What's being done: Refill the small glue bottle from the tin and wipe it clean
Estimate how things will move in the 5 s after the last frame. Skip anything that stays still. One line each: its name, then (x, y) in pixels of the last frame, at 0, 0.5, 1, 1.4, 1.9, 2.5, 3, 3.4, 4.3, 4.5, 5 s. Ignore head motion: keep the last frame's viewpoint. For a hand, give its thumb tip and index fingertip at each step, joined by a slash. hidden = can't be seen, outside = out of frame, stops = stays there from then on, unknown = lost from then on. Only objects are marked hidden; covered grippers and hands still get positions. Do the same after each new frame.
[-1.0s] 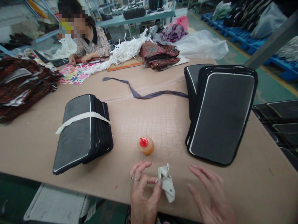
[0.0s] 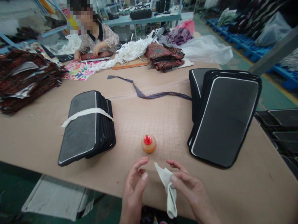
small white cloth rag: (169, 189) (160, 191) (163, 190) (163, 189) (159, 183) (168, 159) (153, 126) (134, 106) (142, 114) (143, 117) (152, 115)
small glue bottle with red cap: (149, 143) (149, 143) (149, 143) (149, 143) (149, 143) (149, 145) (137, 131) (138, 127) (139, 125) stops
left hand: (147, 174)/(148, 163) (151, 177)/(158, 177) (155, 179)/(156, 186) (156, 174)/(158, 178) (151, 170)/(154, 175) (148, 146)/(151, 138) (133, 126)/(133, 122) (131, 120)/(133, 114) (134, 121)/(135, 115) (133, 122)/(135, 115) (133, 121)/(134, 111)
right hand: (171, 176)/(167, 184) (161, 179)/(154, 177) (161, 178)/(159, 162) (163, 174)/(160, 177) (160, 176)/(156, 172) (172, 155)/(169, 152) (157, 125)/(155, 123) (137, 107)/(133, 108) (142, 117)/(140, 118) (146, 122)/(141, 122) (157, 116)/(153, 116)

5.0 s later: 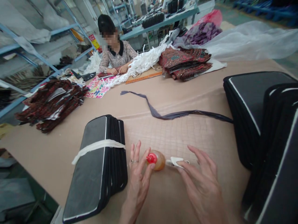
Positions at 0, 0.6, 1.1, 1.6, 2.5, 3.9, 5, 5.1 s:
small white cloth rag: (176, 162) (175, 157) (180, 159) (180, 157) (165, 152) (163, 152) (173, 149) (168, 154)
small glue bottle with red cap: (156, 160) (156, 159) (158, 160) (157, 162) (157, 159) (154, 154) stops
left hand: (149, 162)/(149, 148) (150, 164)/(152, 154) (157, 161)/(147, 150) (152, 166)/(157, 159) (152, 164)/(153, 156) (152, 161)/(148, 155) (150, 155)/(148, 151) (153, 157)/(147, 153)
right hand: (183, 168)/(178, 166) (182, 160)/(178, 158) (188, 164)/(184, 161) (184, 163)/(177, 160) (164, 159)/(158, 159) (165, 156)/(159, 157) (177, 155)/(169, 155) (174, 158)/(166, 157)

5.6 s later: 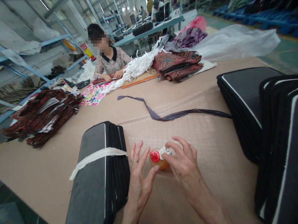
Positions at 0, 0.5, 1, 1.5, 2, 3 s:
small white cloth rag: (165, 152) (176, 159) (169, 160) (175, 155) (169, 159) (155, 156)
right hand: (166, 156)/(162, 158) (179, 164)/(173, 164) (174, 168)/(168, 167) (178, 160)/(171, 161) (174, 171)/(167, 170) (157, 161)/(156, 161)

